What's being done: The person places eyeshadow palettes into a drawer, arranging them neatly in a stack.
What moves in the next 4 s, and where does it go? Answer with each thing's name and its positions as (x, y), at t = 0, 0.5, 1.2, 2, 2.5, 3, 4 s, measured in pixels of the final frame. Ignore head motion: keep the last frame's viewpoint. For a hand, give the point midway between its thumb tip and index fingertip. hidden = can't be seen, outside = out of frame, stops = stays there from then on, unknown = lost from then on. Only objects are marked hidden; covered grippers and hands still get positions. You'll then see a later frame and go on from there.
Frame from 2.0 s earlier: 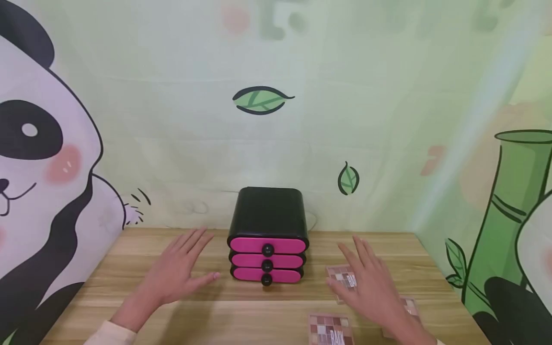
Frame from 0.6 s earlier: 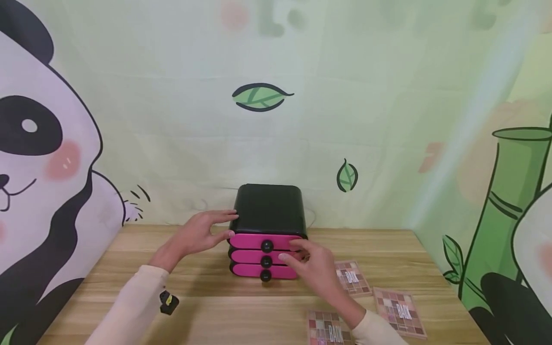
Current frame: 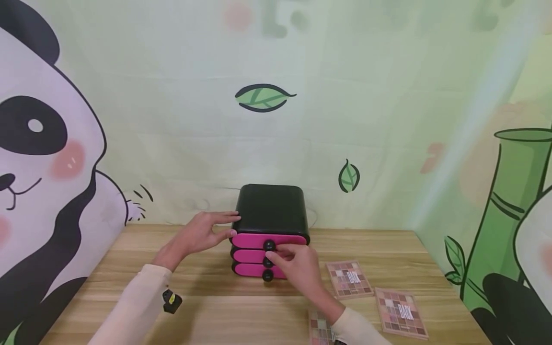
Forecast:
pink drawer with black knob: (269, 242) (270, 242) (269, 248) (269, 265) (270, 270) (269, 279) (268, 305)
right hand: (267, 244) (266, 243) (266, 248) (267, 269) (268, 274) (267, 286) (265, 310)

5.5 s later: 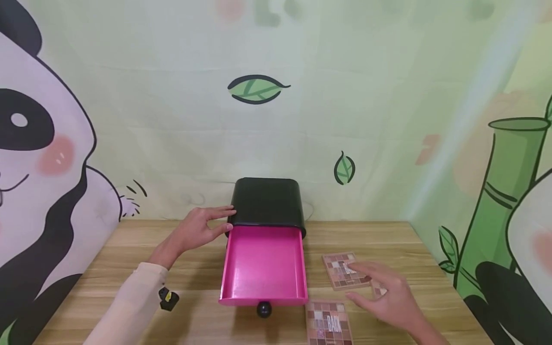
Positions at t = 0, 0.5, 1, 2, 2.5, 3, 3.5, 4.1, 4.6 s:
square eyeshadow palette: (396, 302) (396, 302) (396, 302) (395, 300) (398, 299) (389, 278) (359, 259) (321, 245) (294, 246)
right hand: (338, 271) (375, 275) (390, 280) (391, 292) (394, 288) (387, 269) (360, 252) (326, 241) (300, 241)

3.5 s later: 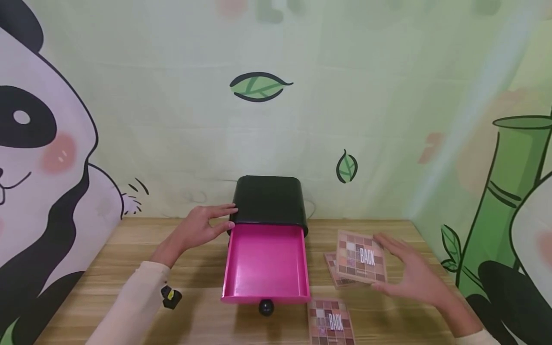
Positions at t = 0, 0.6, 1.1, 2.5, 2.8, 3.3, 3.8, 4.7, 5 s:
square eyeshadow palette: (361, 258) (324, 244) (297, 245) (260, 261) (258, 261) (257, 264) (258, 272) stops
right hand: (362, 251) (328, 240) (302, 239) (266, 252) (265, 252) (265, 256) (282, 240) (339, 237) (345, 242)

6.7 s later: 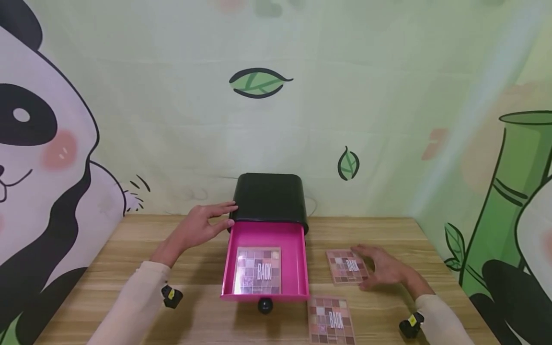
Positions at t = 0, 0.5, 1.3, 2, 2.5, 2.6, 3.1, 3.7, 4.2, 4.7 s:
square eyeshadow palette: (348, 266) (348, 265) (349, 255) (351, 237) (334, 235) (329, 236) (302, 244) (272, 258) (262, 264) (259, 265)
right hand: (346, 258) (346, 258) (349, 248) (350, 231) (337, 230) (333, 231) (307, 238) (280, 251) (269, 256) (266, 255)

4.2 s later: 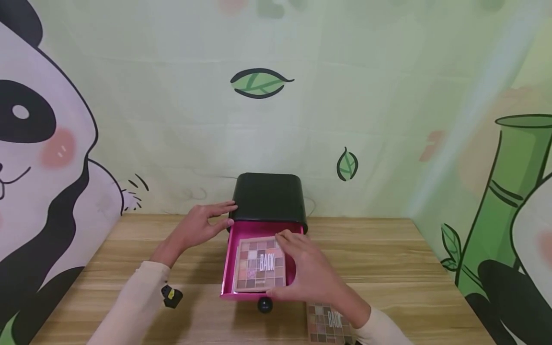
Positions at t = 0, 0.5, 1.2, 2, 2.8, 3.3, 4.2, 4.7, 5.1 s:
square eyeshadow palette: (329, 321) (329, 321) (329, 321) (329, 321) (329, 321) (329, 321) (331, 319) (337, 308) (347, 295)
right hand: (269, 255) (266, 255) (267, 255) (311, 253) (326, 291) (327, 303) (331, 305) (337, 296) (347, 285)

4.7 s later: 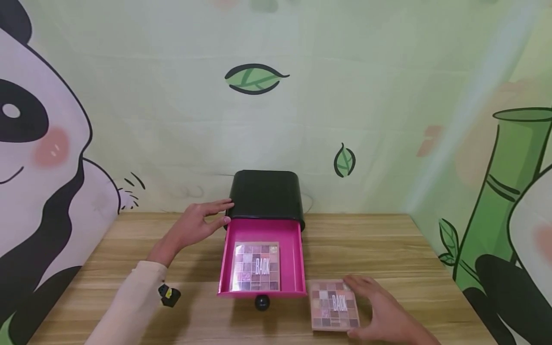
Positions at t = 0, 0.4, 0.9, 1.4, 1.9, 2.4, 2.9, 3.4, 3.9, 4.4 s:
square eyeshadow palette: (334, 305) (344, 291) (342, 271) (323, 254) (291, 251) (269, 253) (261, 254) (258, 254) (258, 263) (258, 263)
right hand: (335, 292) (344, 282) (344, 263) (328, 248) (299, 245) (278, 246) (270, 246) (267, 246) (269, 244) (271, 275)

